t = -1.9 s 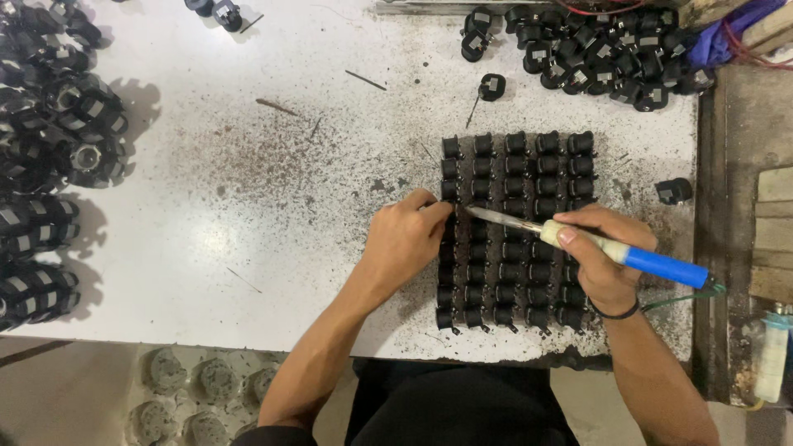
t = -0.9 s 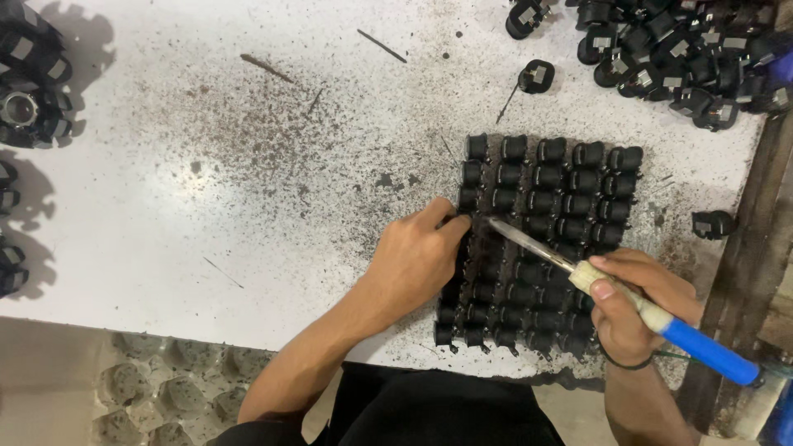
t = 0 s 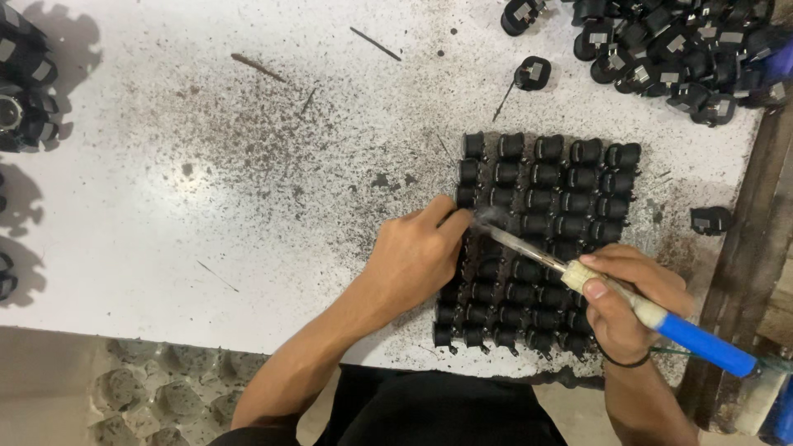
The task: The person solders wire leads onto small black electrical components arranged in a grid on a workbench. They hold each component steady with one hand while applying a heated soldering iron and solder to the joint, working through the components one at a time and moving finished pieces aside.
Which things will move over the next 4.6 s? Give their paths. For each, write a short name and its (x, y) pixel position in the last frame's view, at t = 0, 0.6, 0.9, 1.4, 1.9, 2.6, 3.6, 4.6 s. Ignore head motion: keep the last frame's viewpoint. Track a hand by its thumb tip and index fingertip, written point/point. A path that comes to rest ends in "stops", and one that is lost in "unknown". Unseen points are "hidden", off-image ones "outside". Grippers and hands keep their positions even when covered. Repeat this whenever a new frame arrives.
soldering iron with blue and cream handle: (612, 294) (653, 230) (644, 236) (636, 235) (637, 237) (633, 239) (639, 261) (649, 264)
thin solder wire: hidden (510, 121) (511, 145) (516, 145) (513, 145) (515, 145) (508, 174) (514, 170)
left hand: (451, 236)/(460, 222) (481, 144)/(512, 119) (484, 160)/(504, 143) (497, 166)/(503, 155) (495, 162)/(503, 153) (491, 161)/(504, 146) (486, 189)/(500, 174) (493, 189)/(499, 182)
right hand: (594, 284)/(596, 265) (653, 224)/(643, 206) (635, 230)/(632, 213) (626, 228)/(621, 211) (628, 229)/(620, 210) (621, 232)/(617, 212) (625, 247)/(619, 226) (638, 253)/(632, 232)

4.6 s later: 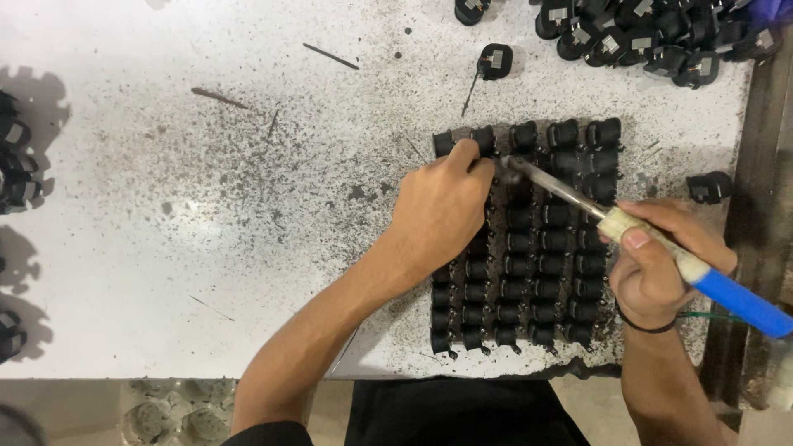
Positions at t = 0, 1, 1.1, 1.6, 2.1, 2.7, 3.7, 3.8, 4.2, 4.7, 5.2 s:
soldering iron with blue and cream handle: (647, 243) (650, 242) (674, 246) (646, 255) (642, 259) (646, 265) (645, 268) (637, 262) (646, 278) stops
thin solder wire: (493, 162) (499, 153) (494, 154) (485, 192) (487, 189) (487, 187) (470, 193) (473, 199) (482, 215) stops
left hand: (474, 185)/(479, 176) (480, 179)/(484, 162) (477, 183)/(475, 168) (466, 210)/(478, 192) (470, 208)/(482, 191) (466, 208)/(480, 193) (436, 217)/(453, 199) (445, 216)/(463, 193) (463, 240)/(477, 214) (469, 247)/(476, 220) (467, 239)/(477, 218)
right hand: (633, 232)/(625, 211) (646, 232)/(639, 208) (670, 240)/(676, 218) (631, 242)/(623, 220) (626, 244)/(617, 224) (628, 252)/(628, 228) (630, 255)/(622, 235) (633, 247)/(624, 229) (627, 264)/(620, 243) (628, 267)/(622, 241) (634, 264)/(628, 242)

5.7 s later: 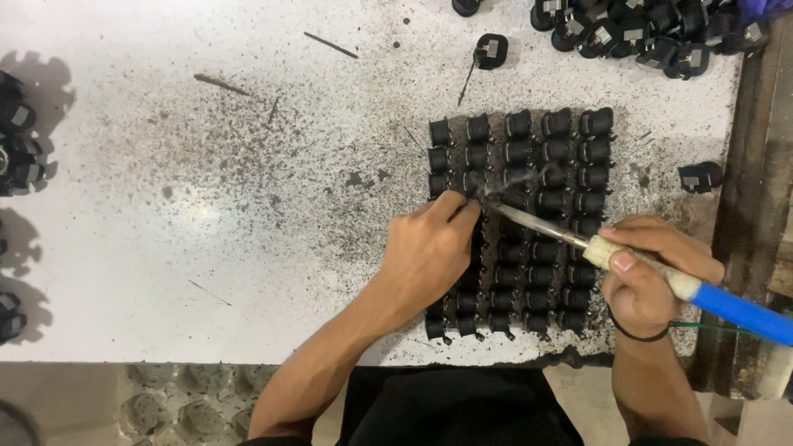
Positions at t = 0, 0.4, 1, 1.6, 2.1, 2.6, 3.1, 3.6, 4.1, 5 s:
soldering iron with blue and cream handle: (639, 266) (636, 269) (633, 301) (621, 308) (629, 313) (630, 307) (622, 334) (617, 330) (615, 349) (655, 337)
thin solder wire: (480, 203) (482, 199) (478, 230) (481, 227) (481, 228) (483, 225) (479, 252) stops
left hand: (456, 229)/(472, 206) (457, 228)/(471, 205) (457, 248)/(474, 226) (464, 247)/(477, 227) (463, 245)/(475, 229) (464, 243)/(474, 230) (460, 270)/(472, 251) (464, 274)/(476, 254) (462, 271)/(478, 251) (463, 275)/(471, 259)
right hand: (625, 255)/(620, 236) (615, 258)/(609, 234) (617, 294)/(611, 268) (608, 297)/(604, 273) (617, 299)/(614, 281) (619, 299)/(616, 278) (620, 326)/(616, 300) (610, 322)/(603, 296) (608, 335)/(613, 316) (662, 330)/(657, 305)

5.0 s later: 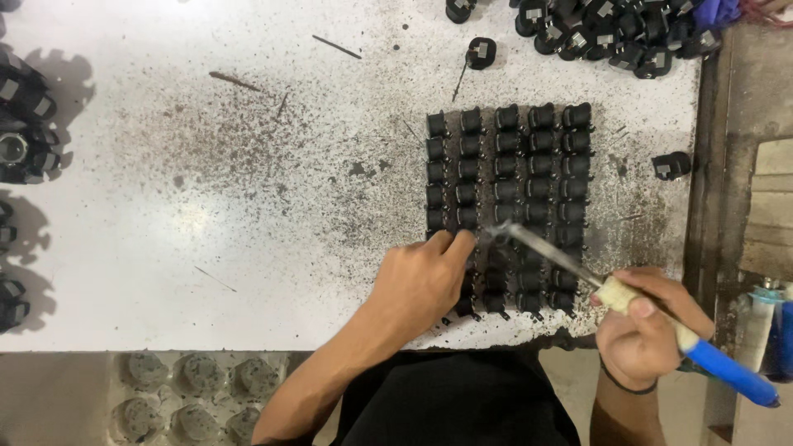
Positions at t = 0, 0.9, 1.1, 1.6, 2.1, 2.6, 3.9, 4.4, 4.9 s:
soldering iron with blue and cream handle: (639, 311) (589, 353) (595, 348) (585, 357) (595, 352) (630, 360) (588, 376) (588, 373) (583, 381)
thin solder wire: (476, 237) (476, 261) (475, 263) (471, 261) (472, 259) (465, 292) (470, 283) stops
left hand: (460, 257)/(467, 242) (459, 283)/(467, 265) (459, 291)/(465, 276) (452, 276)/(463, 261) (454, 276)/(467, 261) (434, 303)/(450, 283) (453, 301)/(466, 281) (454, 299)/(465, 282) (475, 306)/(464, 280)
right hand: (645, 303)/(640, 282) (570, 335)/(565, 307) (575, 331)/(566, 305) (569, 336)/(568, 314) (573, 335)/(569, 310) (619, 344)/(608, 318) (571, 359)/(570, 331) (574, 359)/(570, 332) (570, 361)/(567, 337)

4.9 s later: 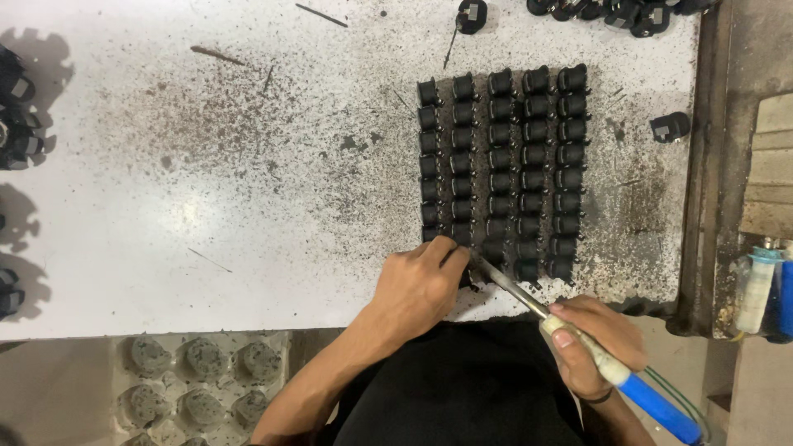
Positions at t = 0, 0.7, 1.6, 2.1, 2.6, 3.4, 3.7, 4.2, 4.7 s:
soldering iron with blue and cream handle: (582, 348) (592, 364) (591, 369) (589, 373) (634, 365) (603, 383) (629, 376) (656, 379) (618, 350)
thin solder wire: (468, 253) (466, 278) (467, 280) (468, 275) (506, 274) (495, 275) (495, 277) (497, 276) (500, 253)
left hand: (472, 278)/(461, 252) (448, 296)/(460, 275) (452, 310)/(463, 280) (452, 304)/(463, 276) (480, 298)/(498, 268) (474, 308)/(494, 275) (476, 298)/(491, 275) (480, 299)/(492, 276) (479, 269)/(499, 242)
right hand: (568, 329)/(566, 306) (570, 345)/(566, 316) (569, 349)/(570, 325) (562, 351)/(561, 329) (623, 353)/(610, 326) (586, 361)/(585, 338) (606, 359)/(602, 330) (634, 363)/(624, 341) (602, 333)/(598, 309)

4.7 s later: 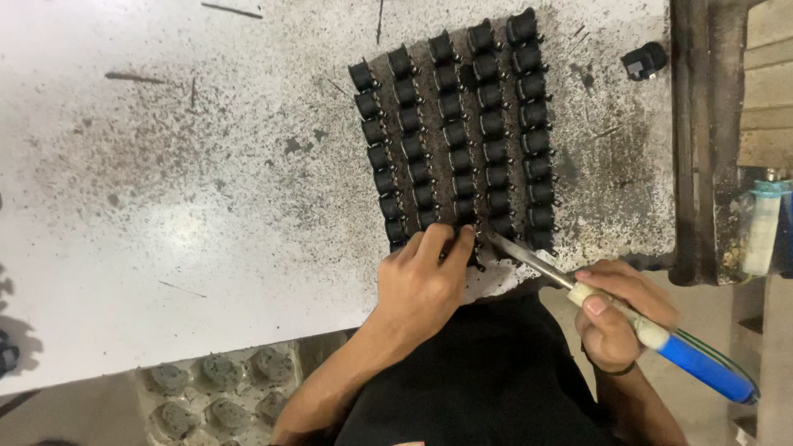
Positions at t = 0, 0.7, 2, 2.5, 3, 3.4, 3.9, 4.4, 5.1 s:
soldering iron with blue and cream handle: (615, 313) (621, 304) (643, 286) (610, 289) (616, 281) (610, 293) (607, 290) (610, 262) (612, 249)
thin solder wire: (475, 233) (474, 233) (443, 291) (473, 210) (471, 208) (473, 204) (475, 200) (476, 174) (478, 181)
left hand: (456, 253)/(471, 222) (459, 256)/(471, 233) (419, 260)/(421, 244) (451, 242)/(464, 211) (454, 227)/(469, 207) (458, 228)/(470, 207) (459, 223)/(467, 208) (447, 199)/(472, 160) (457, 216)/(462, 197)
right hand: (595, 299)/(591, 273) (604, 292)/(589, 267) (638, 275)/(620, 257) (589, 277)/(585, 247) (596, 271)/(587, 245) (592, 277)/(586, 249) (593, 277)/(587, 249) (590, 250)/(585, 221) (595, 240)/(583, 217)

